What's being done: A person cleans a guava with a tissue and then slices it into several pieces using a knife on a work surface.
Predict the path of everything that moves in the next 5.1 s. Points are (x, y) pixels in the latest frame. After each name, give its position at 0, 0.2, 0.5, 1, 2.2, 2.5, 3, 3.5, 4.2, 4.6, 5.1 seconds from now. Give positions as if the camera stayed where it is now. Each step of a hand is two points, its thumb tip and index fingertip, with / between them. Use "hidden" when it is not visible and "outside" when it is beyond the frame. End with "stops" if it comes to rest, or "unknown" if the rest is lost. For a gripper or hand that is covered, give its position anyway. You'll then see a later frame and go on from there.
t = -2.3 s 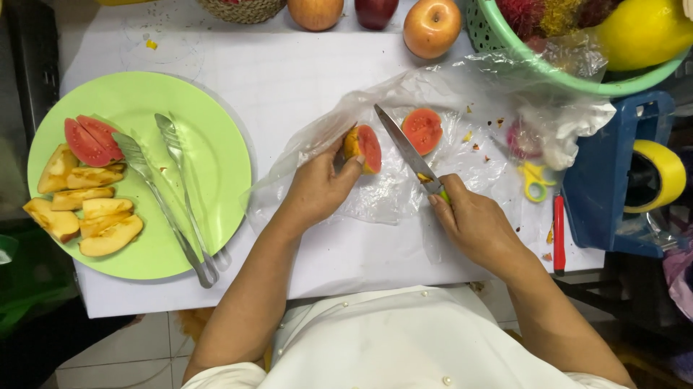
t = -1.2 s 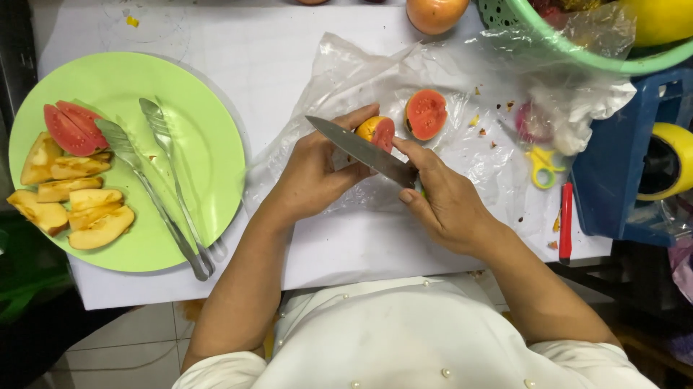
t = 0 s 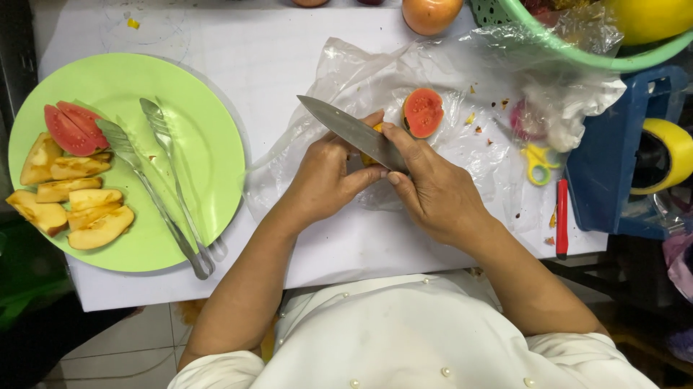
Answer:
kitchen knife with green handle: (368, 140) (374, 132) (377, 148) (378, 151) (361, 132) (384, 115) (507, 100) (490, 110) (401, 144) (395, 138) (394, 129)
large pink guava half: (374, 146) (375, 153) (378, 148) (382, 146) (376, 139) (384, 141) (375, 124) (372, 120) stops
left hand: (390, 172)/(384, 131) (390, 175)/(382, 127) (393, 179)/(389, 128) (396, 176)/(392, 128) (385, 166)/(383, 132) (395, 164)/(385, 116) (370, 136)/(364, 89) (367, 133)/(356, 90) (363, 133)/(355, 95) (369, 140)/(355, 91) (374, 142)/(359, 90)
right hand: (390, 173)/(382, 121) (403, 165)/(386, 124) (406, 175)/(388, 127) (408, 177)/(391, 129) (391, 166)/(382, 119) (413, 150)/(390, 120) (512, 138)/(507, 103) (496, 149)/(510, 120) (426, 183)/(418, 139) (416, 179)/(408, 133) (412, 170)/(409, 121)

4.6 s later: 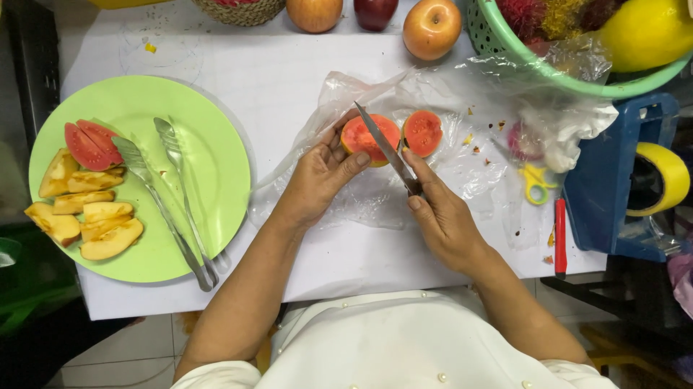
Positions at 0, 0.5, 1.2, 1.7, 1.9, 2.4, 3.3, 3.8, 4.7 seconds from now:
kitchen knife with green handle: (394, 158) (393, 149) (394, 142) (399, 155) (400, 156) (400, 153) (396, 142) (423, 136) (426, 171)
large pink guava half: (370, 139) (370, 138) (372, 145) (376, 144) (376, 143) (374, 140) (375, 146) (381, 148) (384, 151)
left hand: (369, 160)/(357, 113) (374, 162)/(360, 112) (374, 158)/(366, 115) (367, 153)/(369, 120) (372, 158)/(366, 117) (382, 163)/(366, 114) (377, 159)/(368, 118) (375, 155)/(376, 121) (383, 166)/(381, 125)
right hand: (414, 197)/(407, 154) (410, 189)/(407, 143) (410, 183)/(411, 140) (422, 191)/(414, 145) (424, 194)/(414, 151) (419, 190)/(412, 145) (412, 180)/(412, 138) (439, 174)/(422, 139) (450, 208)/(446, 167)

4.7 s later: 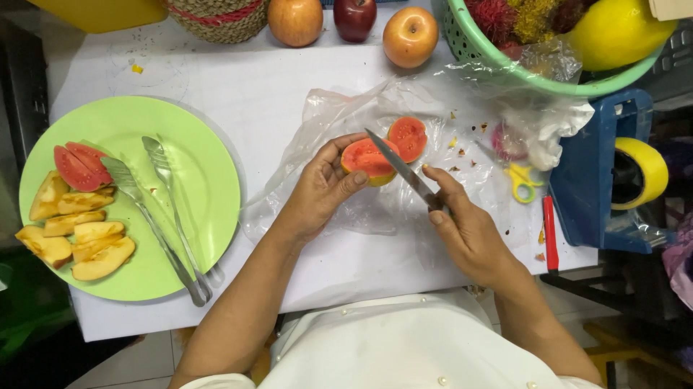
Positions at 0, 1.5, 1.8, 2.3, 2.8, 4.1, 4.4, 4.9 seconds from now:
kitchen knife with green handle: (412, 177) (386, 156) (448, 146) (464, 155) (427, 169) (388, 178) stops
large pink guava half: (369, 160) (368, 166) (361, 158) (331, 139) (352, 153) (357, 159) stops
left hand: (368, 175)/(365, 135) (371, 179)/(367, 138) (362, 176)/(354, 131) (337, 151)/(300, 107) (356, 174)/(336, 122) (377, 188)/(343, 135) stops
right hand: (437, 212)/(431, 173) (412, 192)/(405, 165) (465, 173)/(444, 152) (482, 182)/(481, 169) (449, 205)/(439, 192) (407, 211)/(408, 199) (410, 210)/(410, 201) (414, 206)/(414, 207)

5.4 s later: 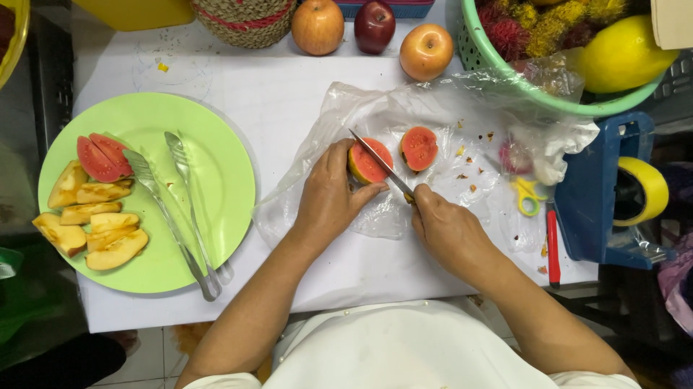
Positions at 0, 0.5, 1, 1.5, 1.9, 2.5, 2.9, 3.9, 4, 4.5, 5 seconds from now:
kitchen knife with green handle: (394, 177) (390, 175) (387, 173) (384, 172) (383, 175) (384, 171) (383, 170) (381, 186) stops
large pink guava half: (369, 161) (366, 159) (364, 159) (364, 159) (363, 161) (352, 165) stops
left hand: (387, 189)/(354, 142) (385, 187)/(350, 139) (383, 184)/(345, 139) (383, 182)/(346, 140) (377, 187)/(343, 139) (365, 189)/(340, 137) (364, 194)/(357, 134) (365, 196)/(336, 148) stops
right hand: (420, 212)/(420, 212) (417, 211)/(418, 208) (413, 206)/(415, 205) (411, 203)/(412, 202) (406, 204)/(412, 202) (410, 203)/(410, 194) (413, 206)/(394, 167) (406, 220)/(404, 217) stops

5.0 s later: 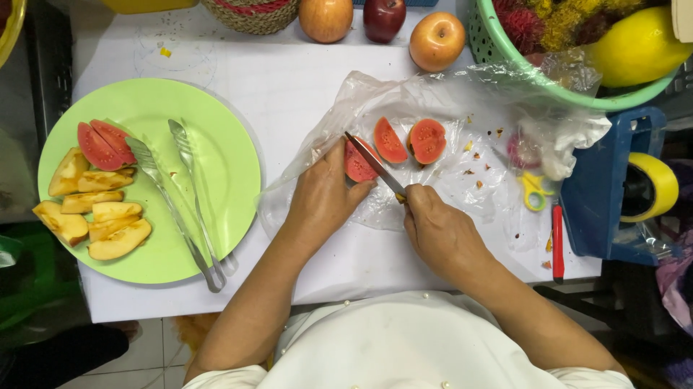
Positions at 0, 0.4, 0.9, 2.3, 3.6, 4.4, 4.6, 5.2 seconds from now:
kitchen knife with green handle: (387, 177) (383, 177) (379, 175) (381, 173) (379, 170) (383, 175) (384, 174) (418, 170)
left hand: (376, 185)/(348, 137) (372, 183)/(345, 137) (374, 187)/(340, 141) (381, 188)/(343, 141) (370, 176)/(338, 127) stops
right hand: (414, 210)/(412, 209) (409, 211)/(409, 207) (407, 210)/(406, 205) (403, 201)/(403, 199) (409, 212)/(395, 174) (414, 213)/(400, 165) (411, 210)/(395, 169) (439, 204)/(424, 161)

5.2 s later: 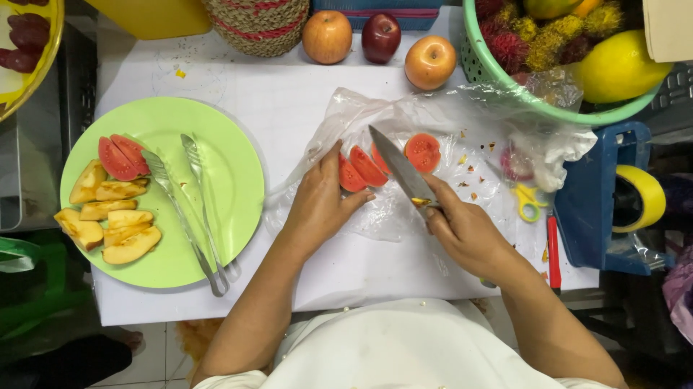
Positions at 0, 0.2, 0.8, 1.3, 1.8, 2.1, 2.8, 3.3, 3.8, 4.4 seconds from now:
kitchen knife with green handle: (413, 182) (460, 177) (484, 177) (480, 179) stops
large pink guava half: (361, 170) (365, 171) (369, 172) (372, 169) (368, 175) (370, 180) (362, 212) (192, 117) (200, 146) (175, 150)
left hand: (371, 195)/(339, 139) (377, 198)/(343, 137) (386, 198)/(351, 141) (396, 188)/(360, 145) (379, 202)/(363, 152) (380, 204)/(369, 149) (377, 251)/(369, 174) (227, 130)/(169, 91) (225, 155)/(185, 126) (185, 175)/(170, 118)
right hand: (433, 214)/(419, 173) (477, 216)/(471, 179) (488, 211)/(501, 176) (485, 213)/(498, 180) (486, 212)/(498, 180) (487, 210)/(498, 179) (486, 210)/(497, 178) stops

